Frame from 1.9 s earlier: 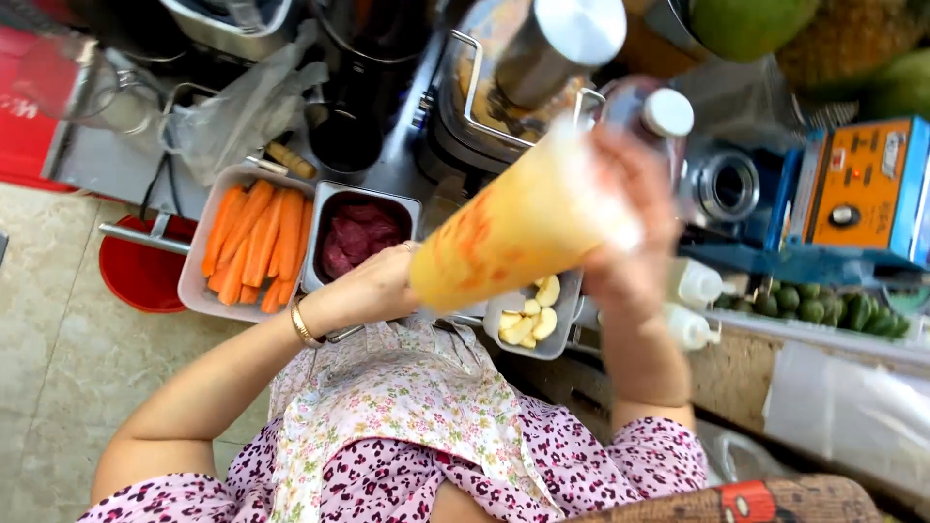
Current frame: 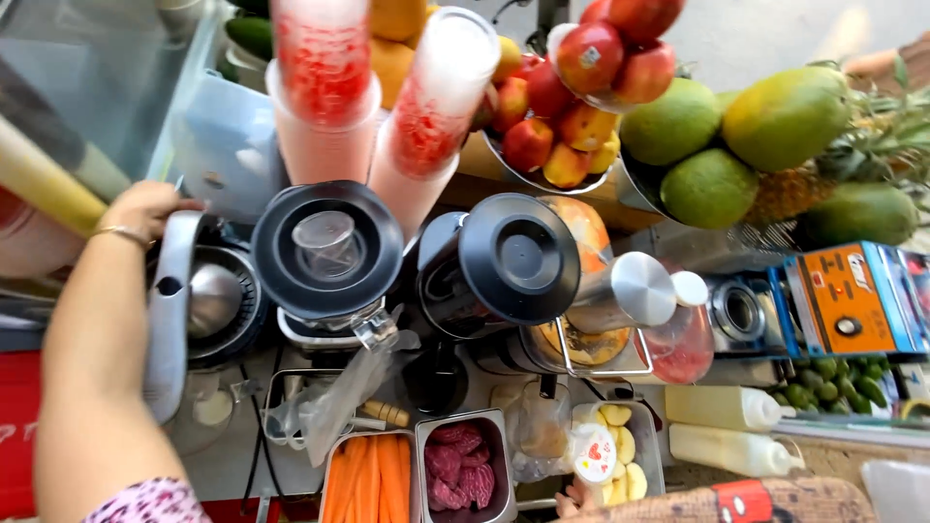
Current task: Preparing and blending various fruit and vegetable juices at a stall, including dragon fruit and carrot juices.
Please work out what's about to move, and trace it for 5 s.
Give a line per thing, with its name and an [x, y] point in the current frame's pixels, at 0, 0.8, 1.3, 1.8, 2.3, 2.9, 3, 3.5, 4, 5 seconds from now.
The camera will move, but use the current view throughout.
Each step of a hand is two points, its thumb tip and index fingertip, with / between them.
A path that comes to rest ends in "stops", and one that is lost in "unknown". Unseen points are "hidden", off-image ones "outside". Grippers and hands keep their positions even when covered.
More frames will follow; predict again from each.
clear plastic cup bag: [549, 458] [549, 458] [549, 458] [549, 458] [549, 458] [549, 458] [549, 458] [549, 458] [549, 458] [576, 440]
translucent plastic box lid: [228, 145] [197, 154] [199, 134] [202, 120] [201, 132] [199, 112] [210, 108] [207, 107] hidden hidden
left hand: [192, 196]/[204, 191] [147, 204]/[161, 171] [206, 184]/[192, 154] [201, 179]/[191, 151] [226, 181]/[199, 132] [227, 157]/[192, 127] [228, 166]/[209, 151] [203, 183]/[198, 182] outside [557, 471]/[550, 463]
right hand: [556, 501]/[581, 483] [556, 517]/[559, 500] [563, 503]/[568, 492] [545, 490]/[545, 479] [552, 510]/[552, 501] [558, 506]/[559, 497] [561, 499]/[561, 489] [540, 515]/[538, 500] outside/[570, 501] [605, 488]/[607, 473]

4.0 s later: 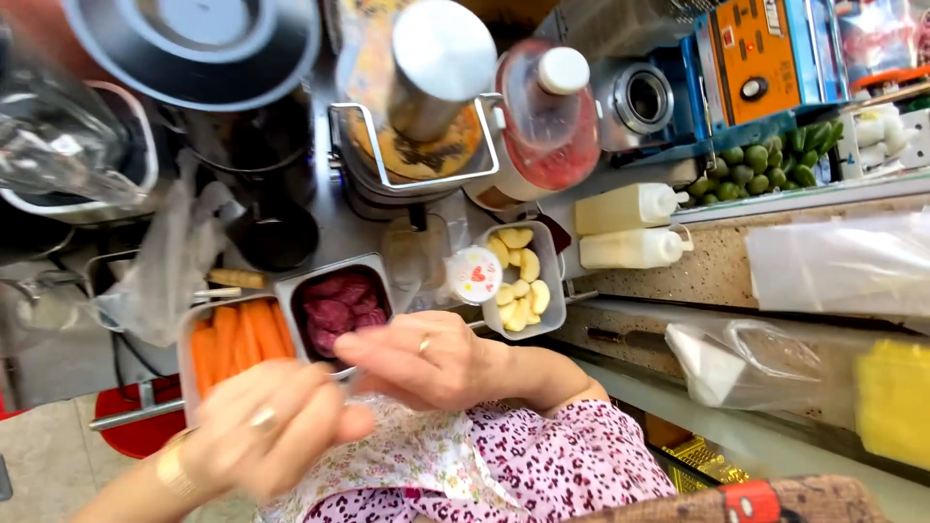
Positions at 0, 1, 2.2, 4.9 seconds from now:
sealed cup of orange juice: [472, 275] [472, 275] [483, 302] hidden
clear plastic cup bag: [456, 254] [472, 273] [479, 261] hidden
left hand: [360, 409]/[319, 374] [458, 305]/[450, 299] [472, 316]/[478, 277] unknown
right hand: [379, 374]/[374, 329] [509, 312]/[508, 297] [480, 314]/[489, 291] [453, 60]/outside

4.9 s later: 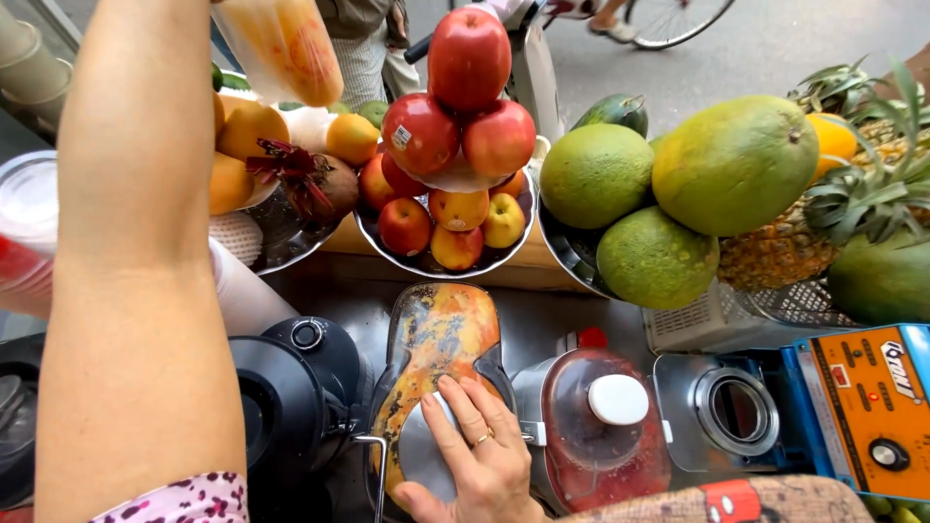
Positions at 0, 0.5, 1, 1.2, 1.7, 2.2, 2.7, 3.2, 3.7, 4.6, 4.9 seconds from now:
red cooler lid: hidden hidden hidden hidden [18, 519] [18, 519] [18, 519] outside [8, 430] stops
white ice scoop: hidden hidden hidden hidden hidden hidden hidden hidden [94, 508] [46, 518] outside
right hand: [397, 482]/[433, 399] [397, 474]/[430, 392] [391, 508]/[418, 434] outside/[585, 520] outside outside outside outside [106, 470]/[141, 464] [36, 522]/[57, 503] outside/[43, 519]

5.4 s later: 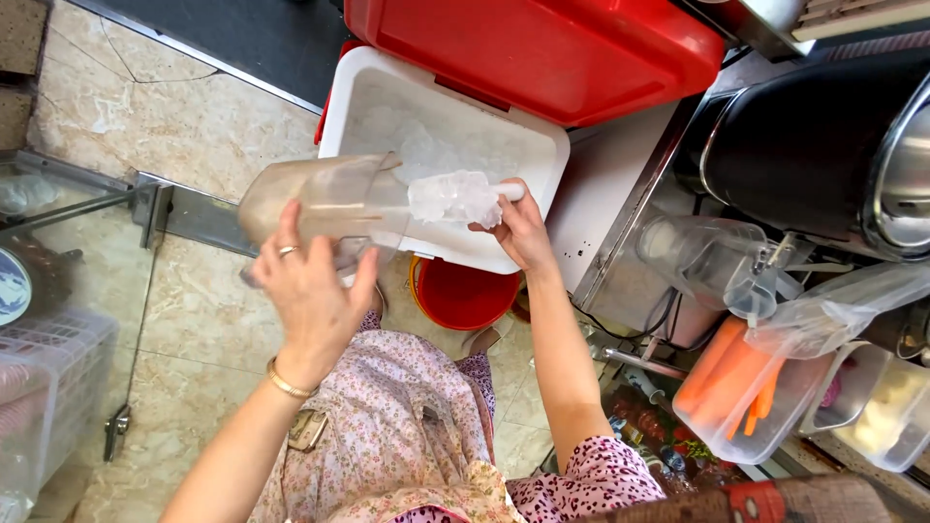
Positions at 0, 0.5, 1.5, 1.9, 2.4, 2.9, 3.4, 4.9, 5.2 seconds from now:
clear plastic pitcher: [327, 208] [360, 216] [273, 259] [265, 266] [338, 252] [452, 229] [365, 236] [400, 268] [425, 351]
red cooler lid: [535, 52] [535, 52] [535, 52] [535, 52] [535, 52] [535, 52] [535, 52] [535, 52] [500, 73]
white ice scoop: [458, 198] [510, 167] [402, 163] [374, 183] [498, 189] [553, 240] [512, 197] [577, 263] [577, 263]
left hand: [373, 255]/[335, 252] [339, 265]/[317, 258] [247, 314]/[232, 311] [240, 320]/[225, 316] [326, 292]/[297, 288] [395, 257]/[396, 247] [306, 280]/[310, 272] [329, 305]/[344, 293] [350, 360]/[350, 355]
right hand: [500, 201]/[497, 190] [543, 188]/[543, 185] [417, 151]/[421, 151] [403, 171]/[402, 170] [538, 198]/[531, 189] [590, 262]/[592, 248] [517, 191]/[527, 186] [579, 178]/[673, 143] [564, 149]/[656, 116]

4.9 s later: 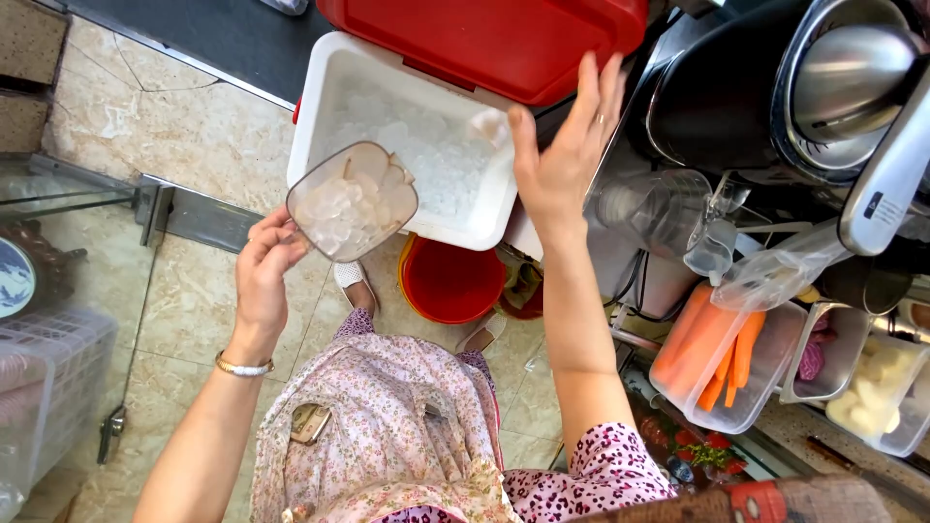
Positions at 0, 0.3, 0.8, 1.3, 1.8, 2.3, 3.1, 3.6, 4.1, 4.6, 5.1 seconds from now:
clear plastic bag: hidden hidden [550, 352] [550, 352] [538, 359] [569, 448] outside outside outside stops
clear plastic pitcher: [350, 200] [379, 297] [497, 447] [597, 432] [635, 399] [764, 519] [875, 374] outside stops
red cooler lid: [487, 41] [457, 37] [483, 214] stops
clear disposable glove: [777, 272] [777, 272] [777, 272] [777, 272] [777, 272] [777, 272] [777, 272] [777, 272] [838, 287] [895, 354] [911, 367]
left hand: [289, 248]/[305, 239] [315, 313]/[317, 310] [456, 443]/[450, 427] [563, 441]/[554, 426] [600, 406]/[599, 403] outside/[716, 516] [855, 409]/[829, 397] [911, 403]/[911, 384] [855, 375]/[838, 369] [883, 426]/[885, 394] outside
right hand: [515, 108]/[591, 60] [506, 91]/[579, 42] [492, 472]/[491, 468] [528, 424]/[534, 417] [508, 382]/[519, 375] [570, 468]/[582, 468] outside outside outside outside outside

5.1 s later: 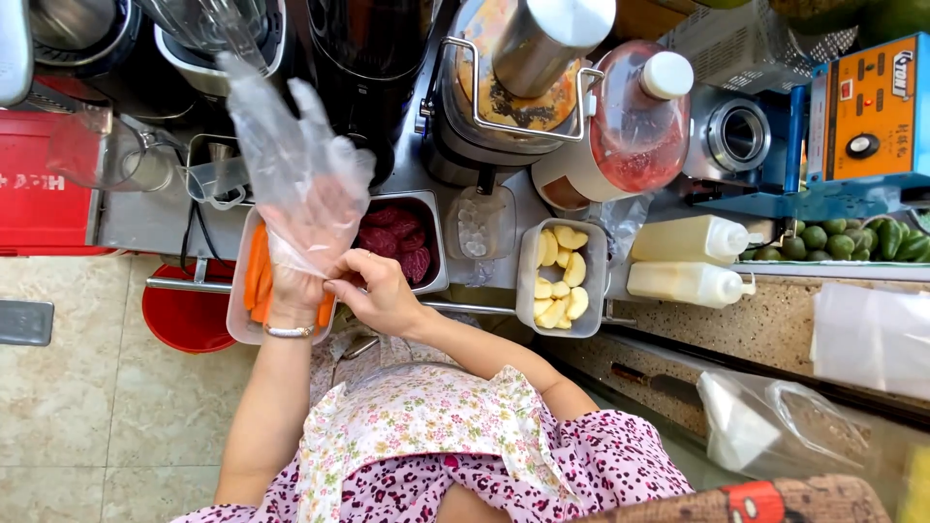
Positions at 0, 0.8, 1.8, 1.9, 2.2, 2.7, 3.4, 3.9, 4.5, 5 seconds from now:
clear disposable glove: [302, 174] [389, 168] [505, 172] [507, 162] [524, 119] [552, 58] [529, 54] [540, 55] [396, 214] [419, 138]
metal juicer locking bar: [529, 132] [529, 132] hidden hidden hidden hidden [532, 149] [505, 215] [488, 240] [488, 240]
juicer lid with steel feed chute: [526, 61] [526, 61] [526, 61] [526, 61] [526, 61] [526, 61] [526, 61] [526, 61] [526, 61] outside
left hand: [267, 205]/[307, 175] [307, 138]/[413, 126] [460, 119]/[568, 108] [504, 104]/[577, 99] [612, 91]/[640, 43] [668, 54]/outside [602, 46]/outside [614, 41]/outside [419, 160]/[413, 131] [425, 41]/[456, 27]
right hand: [332, 286]/[335, 275] [361, 308]/[366, 299] [412, 300]/[419, 292] [425, 287]/[438, 282] [466, 262]/[484, 259] [520, 164]/[512, 167] [540, 137]/[510, 140] [521, 202]/[509, 183] [515, 104]/[634, 11] outside

